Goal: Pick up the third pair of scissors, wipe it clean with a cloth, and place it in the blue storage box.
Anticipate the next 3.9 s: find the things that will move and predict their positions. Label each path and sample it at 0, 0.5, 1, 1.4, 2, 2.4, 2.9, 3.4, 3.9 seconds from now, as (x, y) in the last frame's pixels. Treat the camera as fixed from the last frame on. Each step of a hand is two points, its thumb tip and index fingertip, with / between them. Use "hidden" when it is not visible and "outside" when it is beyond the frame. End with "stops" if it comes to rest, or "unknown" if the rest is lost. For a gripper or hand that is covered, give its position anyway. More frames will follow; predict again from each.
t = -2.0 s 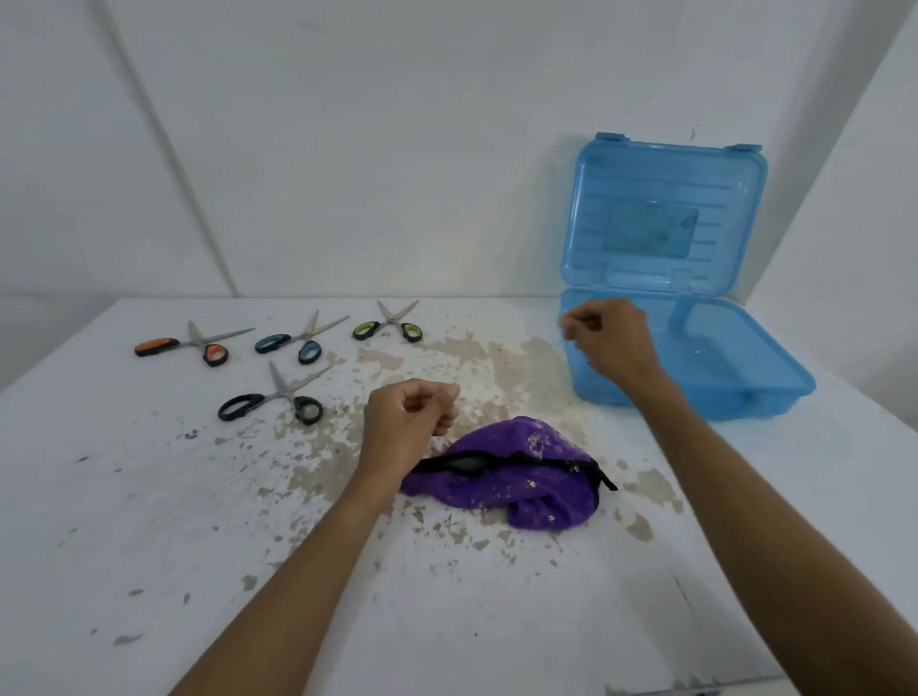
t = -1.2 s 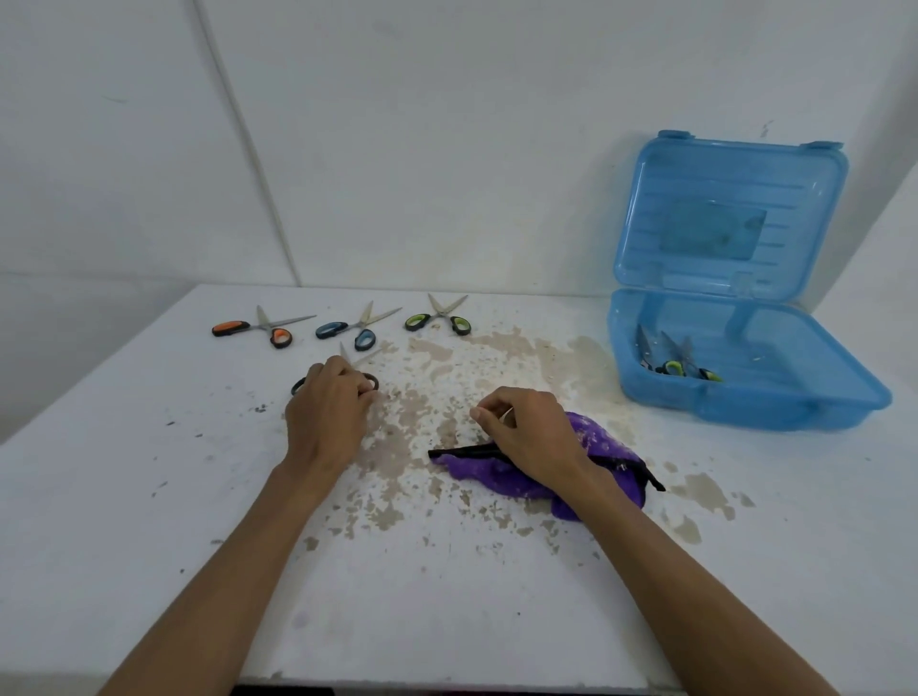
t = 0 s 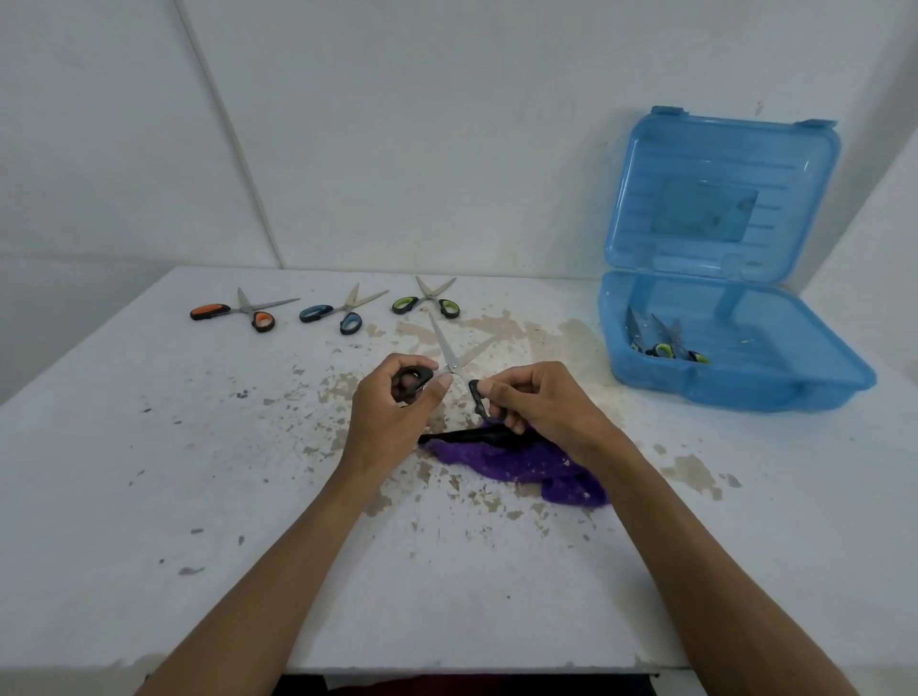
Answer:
black-handled scissors: (453, 369) (435, 366) (420, 359) (420, 357) (442, 368) (442, 370) (445, 371) (445, 378) (461, 392)
purple and grey cloth: (528, 462) (526, 463) (529, 457) (569, 448) (559, 446) (564, 444) (538, 454) stops
left hand: (447, 375)/(436, 369) (430, 369)/(415, 366) (415, 357)/(400, 357) (415, 357)/(402, 358) (434, 370)/(418, 368) (439, 374)/(419, 370) (445, 380)/(422, 373) (447, 384)/(423, 380) (460, 397)/(437, 388)
right hand: (483, 383)/(480, 399) (487, 446)/(497, 431) (499, 398)/(498, 406) (553, 397)/(545, 358) (538, 408)/(559, 373) (557, 353)/(578, 390) (495, 386)/(466, 347) (492, 374)/(481, 349) (475, 380)/(475, 377)

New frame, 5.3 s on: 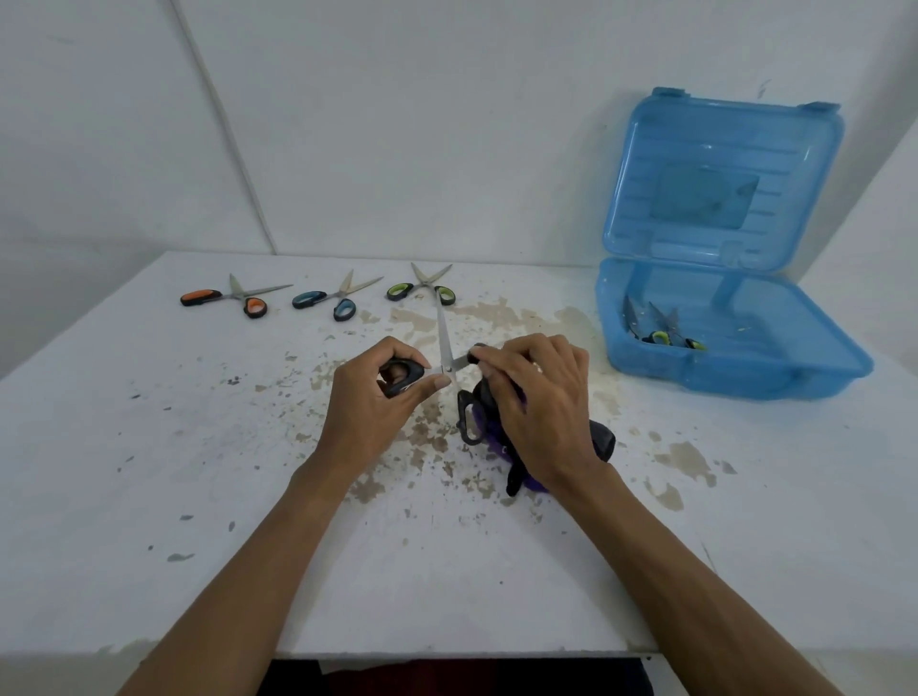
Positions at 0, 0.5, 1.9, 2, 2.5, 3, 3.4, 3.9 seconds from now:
black-handled scissors: (448, 369) (452, 372) (448, 366) (454, 378) (458, 400) (456, 429) (463, 435) (468, 437)
purple and grey cloth: (519, 438) (539, 419) (544, 414) (549, 413) (523, 439) (558, 422) (556, 432) (535, 434)
left hand: (448, 377)/(423, 370) (451, 379)/(429, 371) (442, 374)/(425, 378) (450, 386)/(430, 381) (460, 410)/(438, 396) (457, 434)/(437, 417) (462, 444)/(443, 425) (468, 445)/(448, 426)
right hand: (493, 361)/(484, 345) (537, 336)/(539, 327) (553, 325)/(559, 318) (558, 325)/(560, 316) (468, 367)/(461, 367) (541, 346)/(535, 336) (472, 381)/(468, 379) (488, 365)/(483, 360)

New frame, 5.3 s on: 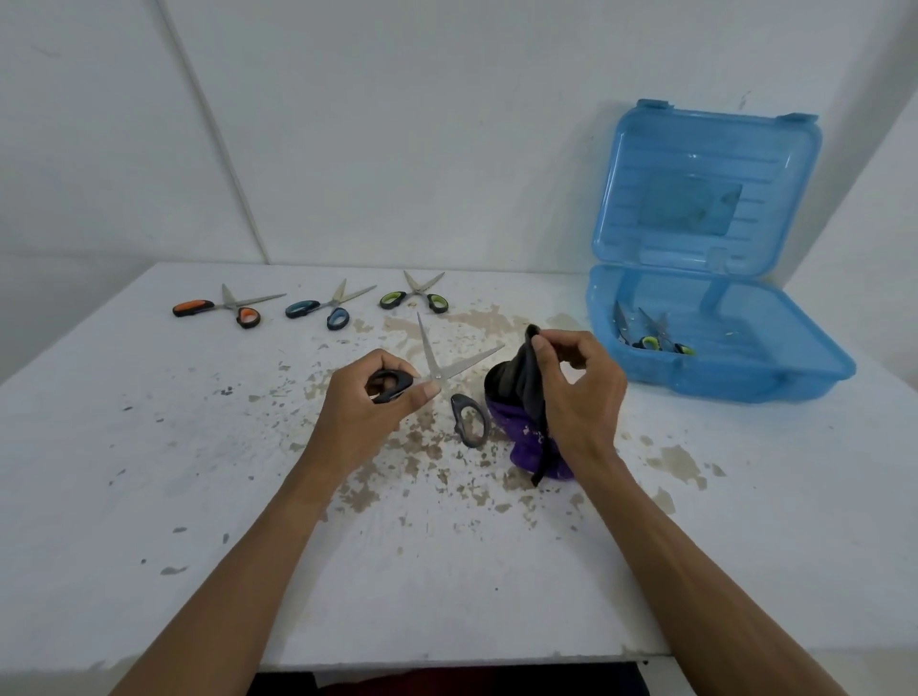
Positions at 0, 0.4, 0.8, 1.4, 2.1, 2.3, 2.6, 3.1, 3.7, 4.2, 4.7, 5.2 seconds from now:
black-handled scissors: (438, 377) (432, 370) (417, 350) (420, 357) (389, 346) (385, 346) (382, 346) (416, 360) (432, 372) stops
purple and grey cloth: (525, 416) (523, 428) (577, 431) (577, 431) (577, 431) (512, 432) (507, 424) (530, 419) (560, 429) (562, 432) (565, 433) (516, 432)
left hand: (436, 384)/(415, 382) (431, 380)/(409, 372) (415, 355)/(393, 358) (417, 361)/(412, 351) (393, 350)/(385, 347) (387, 351)/(379, 350) (383, 347)/(376, 348) (411, 363)/(404, 361) (433, 381)/(430, 374) (427, 380)/(420, 374) (418, 375)/(416, 369) (419, 379)/(418, 375)
right hand: (540, 341)/(538, 336) (510, 360)/(507, 364) (455, 381)/(459, 368) (466, 381)/(462, 371) (454, 391)/(453, 389) (478, 381)/(491, 377) (457, 424)/(479, 383) (526, 345)/(535, 344) (450, 387)/(449, 366) (457, 387)/(448, 371) (471, 379)/(460, 354) (500, 351)/(500, 336)

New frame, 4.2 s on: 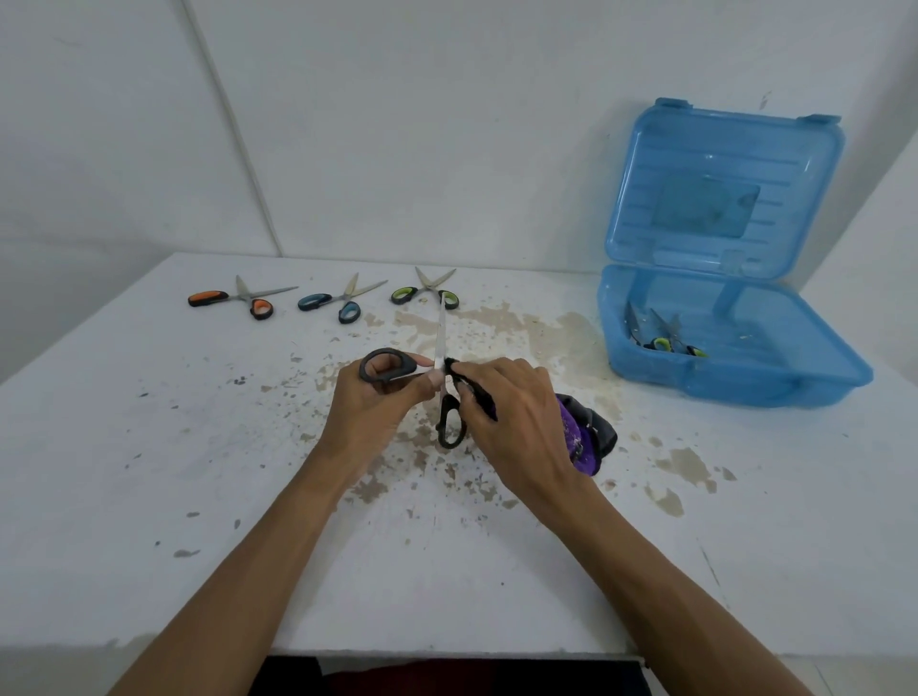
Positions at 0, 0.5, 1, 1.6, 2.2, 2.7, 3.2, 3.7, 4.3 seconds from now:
black-handled scissors: (439, 367) (432, 363) (434, 366) (437, 369) (432, 367) (445, 402) (450, 408) (454, 417) (454, 414)
purple and grey cloth: (571, 431) (574, 432) (524, 430) (530, 415) (545, 413) (570, 428) (528, 424) (538, 416) (535, 417)
left hand: (437, 375)/(429, 369) (427, 370)/(425, 364) (429, 374)/(427, 370) (433, 375)/(431, 371) (425, 370)/(425, 365) (445, 410)/(442, 398) (445, 413)/(442, 404) stops
right hand: (466, 383)/(457, 367) (480, 375)/(470, 351) (510, 349)/(510, 333) (532, 339)/(536, 334) (564, 342)/(569, 333) (465, 397)/(458, 382) (507, 368)/(508, 356) (538, 345)/(543, 347) (534, 346)/(540, 347)

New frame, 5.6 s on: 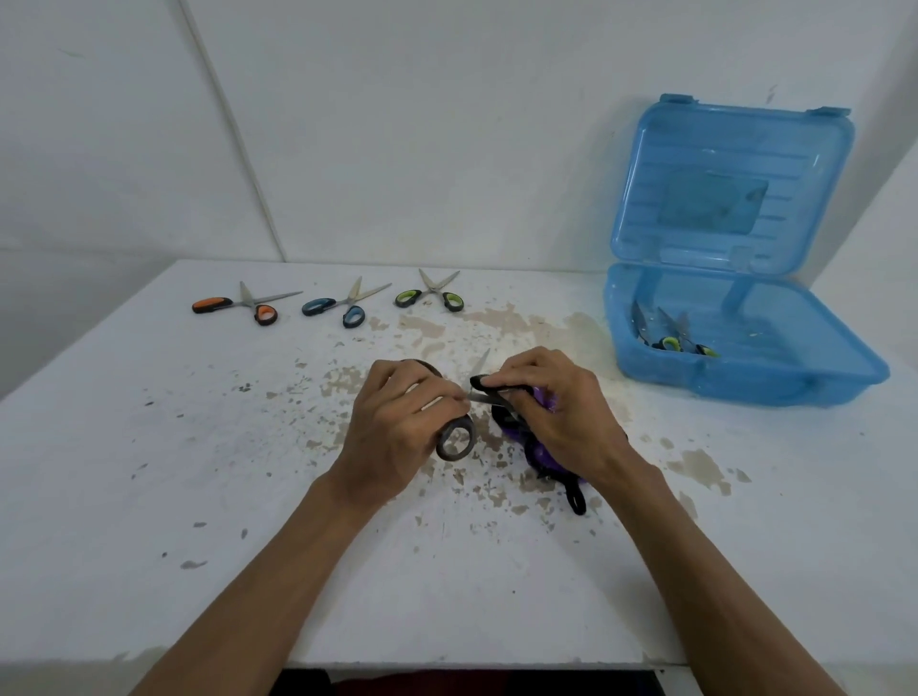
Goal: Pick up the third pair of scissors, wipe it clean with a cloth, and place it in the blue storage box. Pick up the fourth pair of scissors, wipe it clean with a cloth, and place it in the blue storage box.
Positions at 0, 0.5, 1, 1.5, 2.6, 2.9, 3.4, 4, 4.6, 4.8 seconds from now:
black-handled scissors: (462, 395) (468, 396) (397, 349) (442, 377) (480, 343) (571, 307) (726, 337) (721, 345) stops
purple and grey cloth: (536, 435) (538, 439) (534, 435) (587, 437) (537, 437) stops
left hand: (461, 402)/(457, 401) (459, 400)/(456, 403) (392, 351)/(379, 346) (439, 382)/(429, 377) (436, 370)/(442, 370) (512, 351)/(507, 349) (565, 391)/(543, 371) (484, 333)/(467, 330) (423, 309)/(425, 300) (405, 311)/(413, 308)
right hand: (509, 389)/(484, 377) (522, 389)/(485, 384) (522, 370)/(513, 353) (492, 382)/(482, 362) (499, 370)/(497, 364) (590, 325)/(587, 320) (746, 334)/(746, 340) (569, 338)/(580, 342) (600, 342)/(611, 342) (600, 334)/(608, 324)

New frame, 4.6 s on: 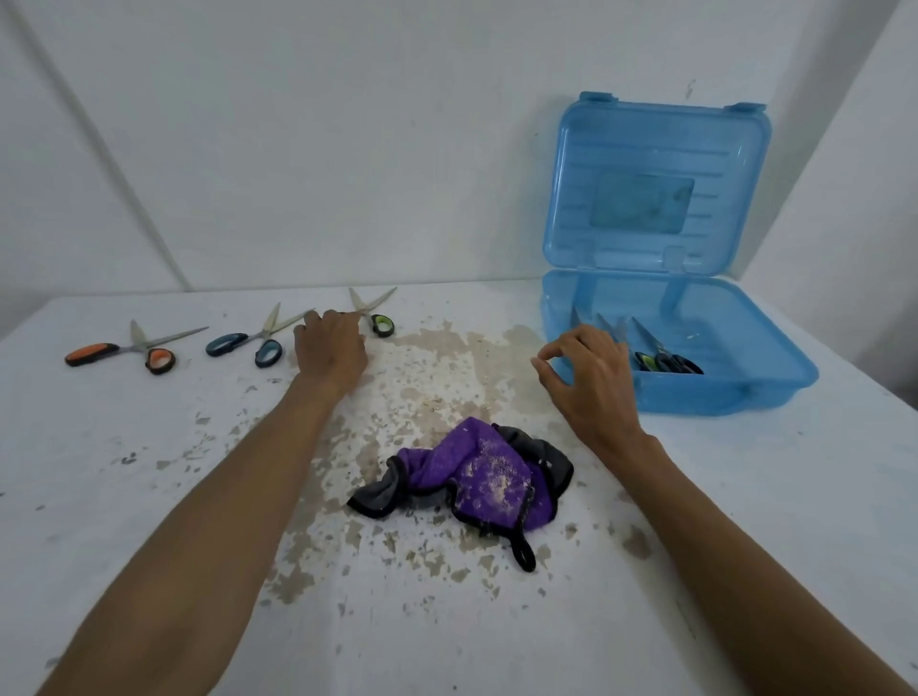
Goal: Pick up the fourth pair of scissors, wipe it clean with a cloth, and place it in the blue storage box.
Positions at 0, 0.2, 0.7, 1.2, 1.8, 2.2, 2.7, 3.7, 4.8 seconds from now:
purple and grey cloth: (475, 481) (475, 481) (475, 481) (475, 481) (452, 481) (510, 446) (480, 465) (510, 441) (525, 469)
green and black scissors: (361, 311) (363, 315) (446, 366) (403, 400) (325, 402) (335, 411) (340, 418) (351, 442) (367, 460)
left hand: (348, 335)/(351, 323) (328, 339)/(337, 334) (386, 393)/(391, 374) (390, 417)/(376, 401) (317, 404)/(290, 406) (329, 412)/(301, 410) (345, 421)/(309, 414) (351, 451)/(320, 443) (367, 469)/(328, 456)
right hand: (539, 361)/(551, 360) (537, 355)/(545, 343) (477, 366)/(470, 383) (442, 402)/(436, 415) (417, 511)/(428, 485) (551, 348)/(529, 364) (400, 453)/(411, 421) (526, 352)/(531, 332) (399, 438)/(396, 436)

